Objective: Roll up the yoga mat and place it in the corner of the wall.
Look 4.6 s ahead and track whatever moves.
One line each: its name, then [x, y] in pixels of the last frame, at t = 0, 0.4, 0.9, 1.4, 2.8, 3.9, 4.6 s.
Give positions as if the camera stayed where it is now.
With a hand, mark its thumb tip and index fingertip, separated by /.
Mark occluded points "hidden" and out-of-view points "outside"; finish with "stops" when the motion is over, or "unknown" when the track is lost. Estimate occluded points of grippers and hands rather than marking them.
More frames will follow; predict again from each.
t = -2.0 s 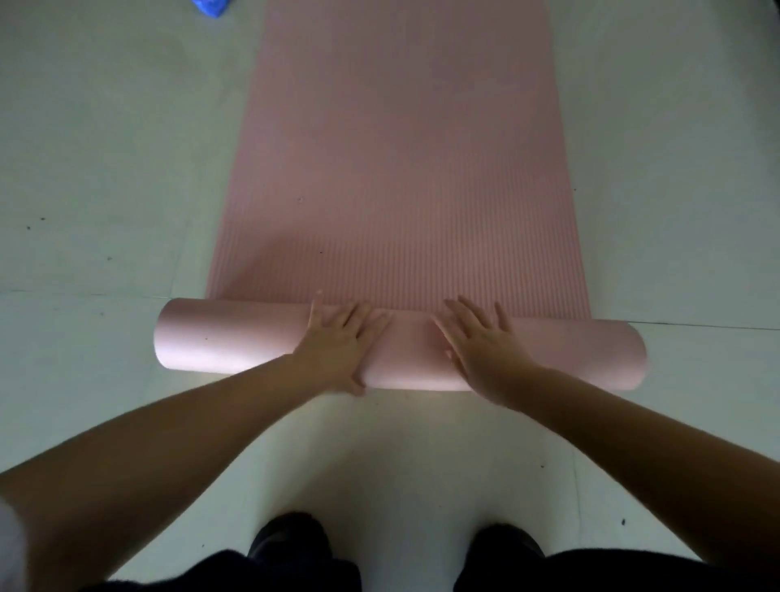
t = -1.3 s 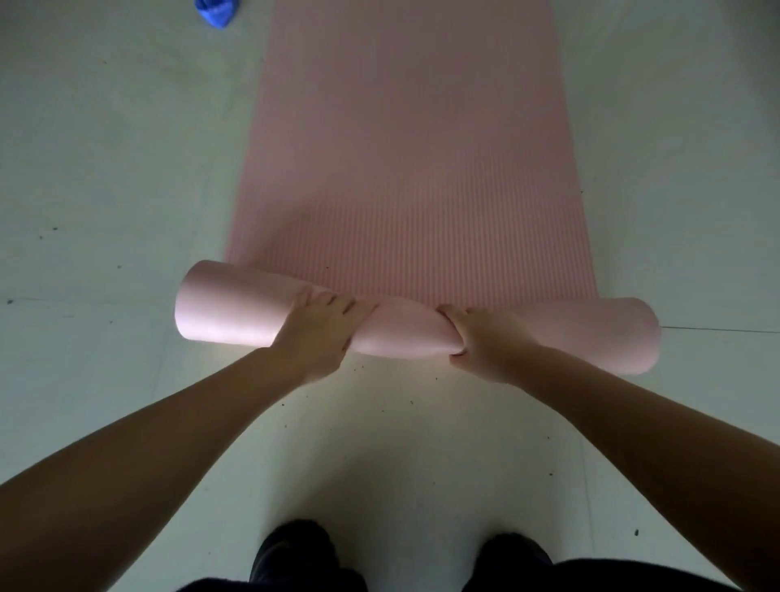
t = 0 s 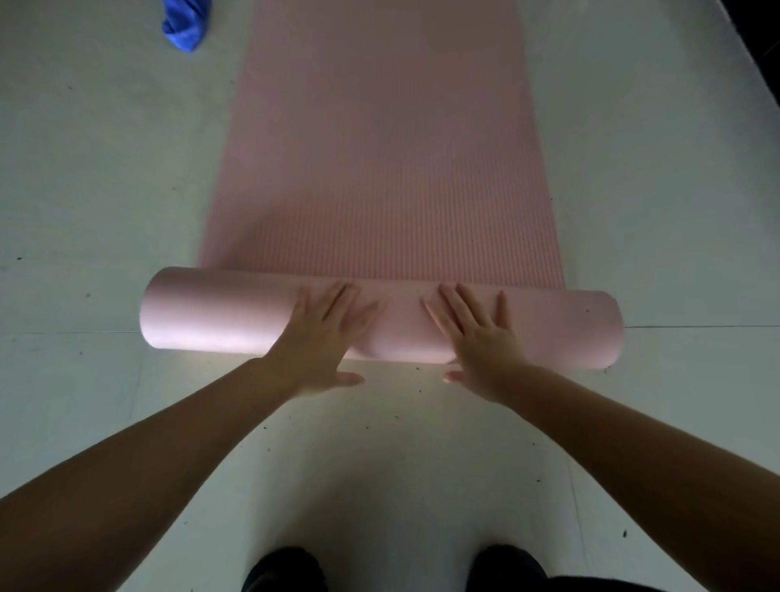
pink yoga mat: [390, 244] [389, 236] [383, 244] [392, 186] [379, 279] [388, 233] [381, 261]
left hand: [369, 370]/[381, 294] [354, 375]/[359, 280] [365, 374]/[390, 318] [396, 273]/[393, 206] [383, 484]/[387, 399] [361, 338]/[372, 256] [370, 389]/[380, 294]
right hand: [440, 373]/[433, 289] [439, 327]/[405, 293] [442, 353]/[431, 305] [438, 341]/[437, 259] [462, 358]/[467, 310] [437, 334]/[417, 261] [465, 268]/[466, 219]

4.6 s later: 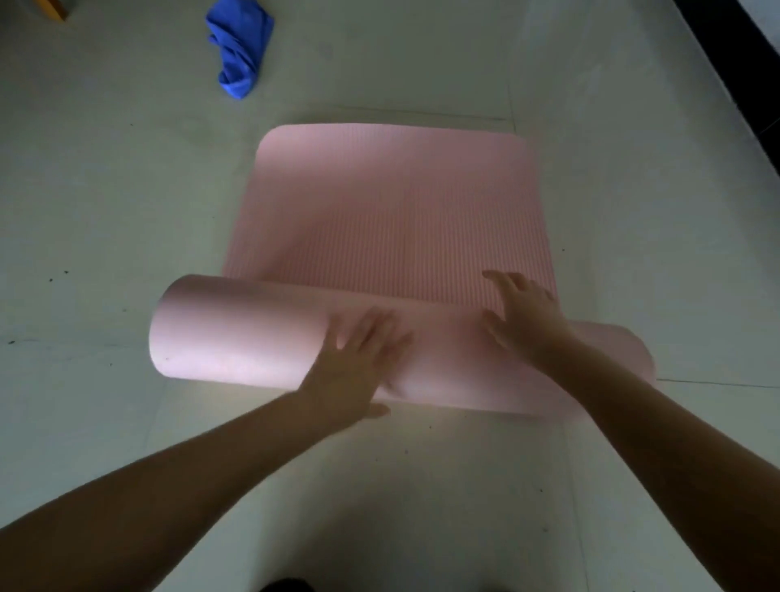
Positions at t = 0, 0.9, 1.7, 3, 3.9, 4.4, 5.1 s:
pink yoga mat: [402, 299] [413, 250] [420, 326] [410, 245] hidden hidden hidden
left hand: [383, 421]/[399, 330] [385, 301]/[402, 228] [381, 388]/[394, 324] [261, 243]/[262, 247] unknown
right hand: [481, 311]/[483, 266] [447, 306]/[437, 239] [474, 321]/[475, 258] [438, 267]/[436, 201] unknown

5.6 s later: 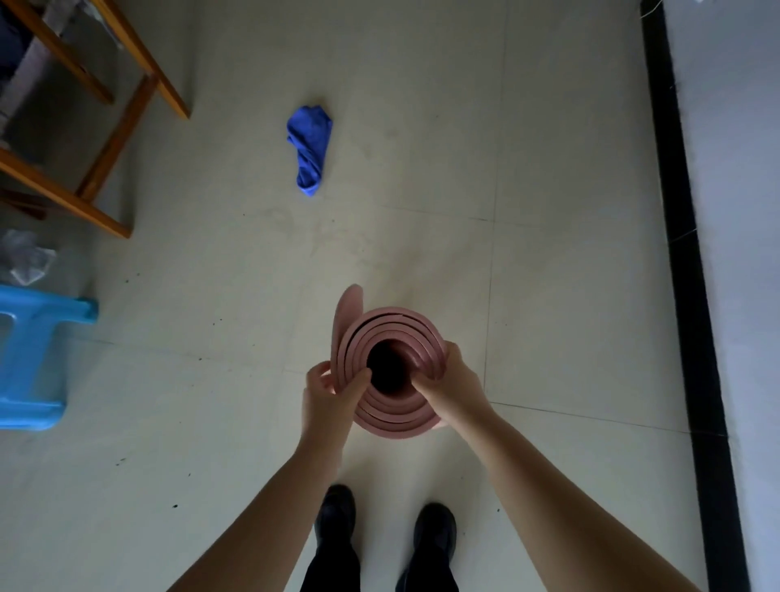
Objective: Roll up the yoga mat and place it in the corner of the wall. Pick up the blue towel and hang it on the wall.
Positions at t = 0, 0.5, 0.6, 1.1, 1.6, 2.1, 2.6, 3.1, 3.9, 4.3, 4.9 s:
pink yoga mat: [390, 369] [430, 415] [454, 444] outside hidden hidden hidden hidden hidden hidden hidden
left hand: [374, 370]/[342, 359] [418, 454]/[405, 405] [437, 504]/[429, 441] unknown
right hand: [414, 373]/[427, 348] [470, 470]/[488, 439] [501, 532]/[522, 492] unknown

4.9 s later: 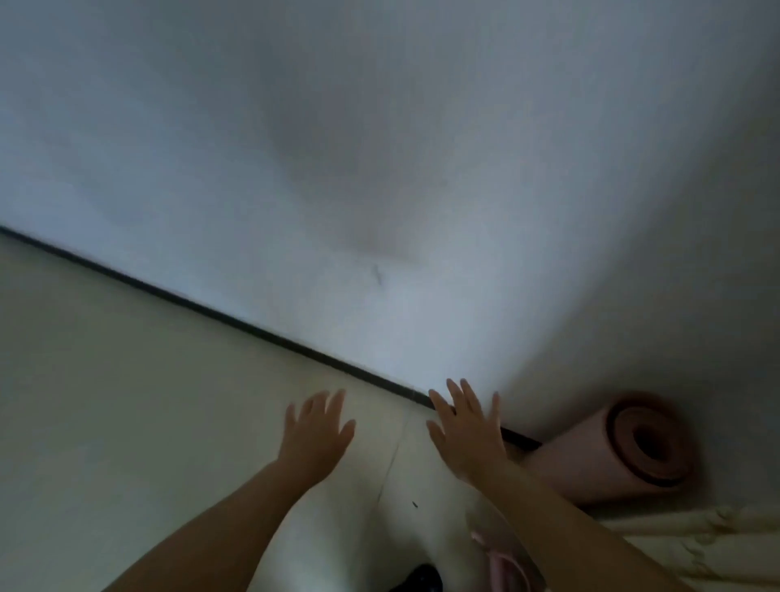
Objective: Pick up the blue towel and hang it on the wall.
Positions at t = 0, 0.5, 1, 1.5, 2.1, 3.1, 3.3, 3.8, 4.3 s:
left hand: [354, 414]/[339, 385] outside outside outside outside outside outside outside outside
right hand: [431, 403]/[436, 399] outside/[47, 502] outside outside outside outside outside outside outside

